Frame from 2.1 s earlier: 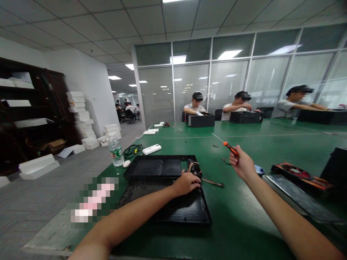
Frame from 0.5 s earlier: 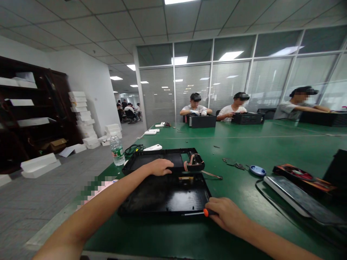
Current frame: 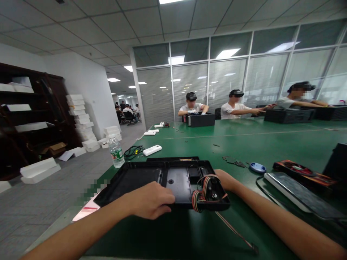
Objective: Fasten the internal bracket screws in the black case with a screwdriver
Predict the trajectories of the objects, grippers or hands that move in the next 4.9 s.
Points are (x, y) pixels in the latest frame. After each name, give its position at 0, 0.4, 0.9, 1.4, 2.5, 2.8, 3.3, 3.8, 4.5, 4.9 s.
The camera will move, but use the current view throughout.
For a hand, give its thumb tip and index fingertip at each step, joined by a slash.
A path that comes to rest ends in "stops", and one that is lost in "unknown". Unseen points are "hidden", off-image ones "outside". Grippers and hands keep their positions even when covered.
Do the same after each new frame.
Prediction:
orange-handled screwdriver: (215, 183) (219, 167) (204, 173) (204, 172) (206, 172) (206, 170) (206, 169) (206, 166) (212, 175) (208, 174)
black case half with colored wires: (164, 182) (161, 200) (165, 201) (161, 205) (160, 207) stops
black case half with gold connector: (170, 179) (172, 168) stops
left hand: (169, 211)/(166, 210) (168, 235)/(166, 230) (159, 180)/(160, 177) (159, 183)/(161, 179) (198, 187)/(200, 188) (198, 188)/(198, 190) stops

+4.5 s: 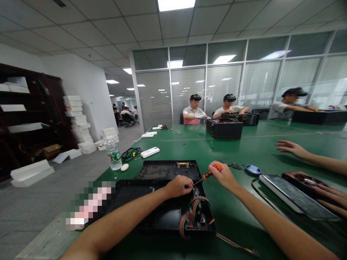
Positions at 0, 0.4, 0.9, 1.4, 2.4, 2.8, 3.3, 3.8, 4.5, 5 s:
orange-handled screwdriver: (207, 176) (203, 175) (200, 177) (201, 176) (211, 165) (213, 249) (215, 243) (207, 209) (200, 179) (199, 179)
black case half with colored wires: (155, 209) (155, 210) (155, 211) (155, 211) (157, 206) (157, 205) (157, 208) (159, 189) (161, 170) (160, 168)
black case half with gold connector: (169, 170) (169, 170) (169, 170) (169, 170) (169, 170) (171, 171) (171, 169) (162, 186) (161, 207) (162, 209)
left hand: (192, 190)/(192, 192) (192, 191)/(192, 193) (191, 191)/(192, 194) (191, 191)/(192, 194) (171, 194)/(170, 193) (170, 179)/(170, 181) (167, 179)/(168, 177) (156, 206)/(155, 206) (158, 228)/(155, 220) (160, 186)/(161, 180)
right hand: (210, 167)/(210, 172) (205, 166)/(207, 171) (204, 168)/(204, 169) (201, 170)/(205, 169) (206, 174)/(204, 173) (205, 240)/(209, 236) (206, 231)/(212, 231) unknown

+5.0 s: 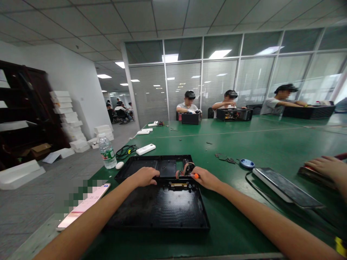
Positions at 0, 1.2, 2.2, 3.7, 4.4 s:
orange-handled screwdriver: (196, 176) (200, 173) (199, 173) (204, 173) (199, 173)
left hand: (155, 184)/(156, 179) (176, 193)/(173, 195) (193, 192)/(191, 193) (192, 192)/(193, 189) (192, 193)/(194, 185)
right hand: (193, 177)/(192, 179) (197, 174)/(198, 177) (196, 173)/(201, 178) (205, 163)/(207, 166) (201, 165)/(197, 166)

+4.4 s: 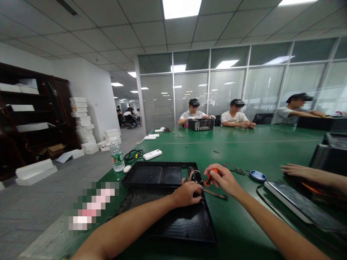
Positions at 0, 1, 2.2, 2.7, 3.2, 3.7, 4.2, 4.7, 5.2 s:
orange-handled screwdriver: (209, 180) (211, 179) (225, 174) (237, 212) (233, 208) (216, 174) (204, 178) (205, 185) (206, 185)
black case half with colored wires: (162, 175) (162, 175) (162, 173) (164, 172) (163, 172) (162, 178) (161, 209) (162, 222) (163, 215)
black case half with gold connector: (165, 214) (165, 214) (165, 214) (161, 211) (164, 221) (171, 166) (171, 173) (169, 178) (174, 174)
left hand: (201, 200)/(203, 193) (203, 201)/(204, 194) (200, 202)/(202, 199) (172, 183)/(172, 182) (170, 188)/(171, 185) (170, 202)/(170, 198) (170, 247)/(173, 242) outside/(174, 253) (159, 191)/(159, 185)
right hand: (211, 172)/(207, 173) (212, 172)/(212, 170) (220, 166)/(224, 172) (204, 256)/(210, 240) (215, 253)/(224, 251) (199, 188)/(199, 187) (207, 179)/(204, 180) (200, 187)/(200, 188) (200, 187)/(203, 187)

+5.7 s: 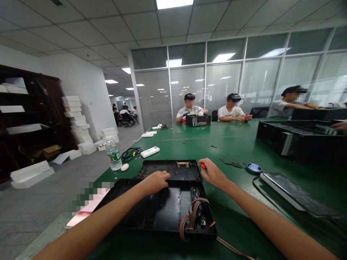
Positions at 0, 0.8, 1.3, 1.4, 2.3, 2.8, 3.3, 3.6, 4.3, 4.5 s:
orange-handled screwdriver: (203, 166) (203, 168) (208, 168) (209, 168) (206, 174) (200, 176) (197, 178) stops
left hand: (165, 188)/(164, 188) (186, 186)/(187, 187) (195, 191)/(195, 193) (195, 191)/(195, 193) (194, 192)/(197, 184) (192, 192)/(197, 186) (190, 193)/(195, 186) stops
right hand: (203, 171)/(198, 167) (201, 170)/(198, 168) (205, 170)/(202, 166) (206, 169)/(203, 166) (210, 165)/(210, 163) (202, 169)/(201, 169) (194, 170)/(201, 169) (195, 173)/(200, 170) (195, 172)/(196, 167) (195, 169)/(201, 170)

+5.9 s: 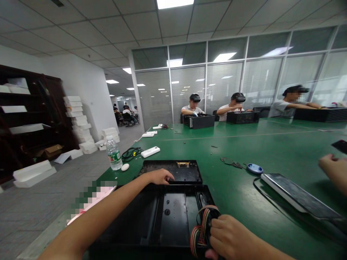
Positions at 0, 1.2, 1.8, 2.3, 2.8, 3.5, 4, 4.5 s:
orange-handled screwdriver: hidden (212, 180) (204, 186) (203, 185) (208, 183) (211, 182) stops
black case half with colored wires: (157, 219) (160, 171) stops
black case half with gold connector: (170, 172) (161, 210) (164, 212) stops
left hand: (170, 186)/(174, 182) (156, 247)/(159, 244) (164, 193)/(166, 184) (169, 195)/(174, 187) (175, 196)/(172, 197) (201, 195)/(202, 194) (201, 198)/(200, 198) (202, 197)/(199, 196)
right hand: (206, 252)/(217, 250) (206, 180)/(201, 174) (199, 186)/(196, 184) (198, 184)/(194, 179) (202, 182)/(199, 180) (205, 180)/(203, 179) (205, 178)/(204, 179) (205, 180)/(205, 181)

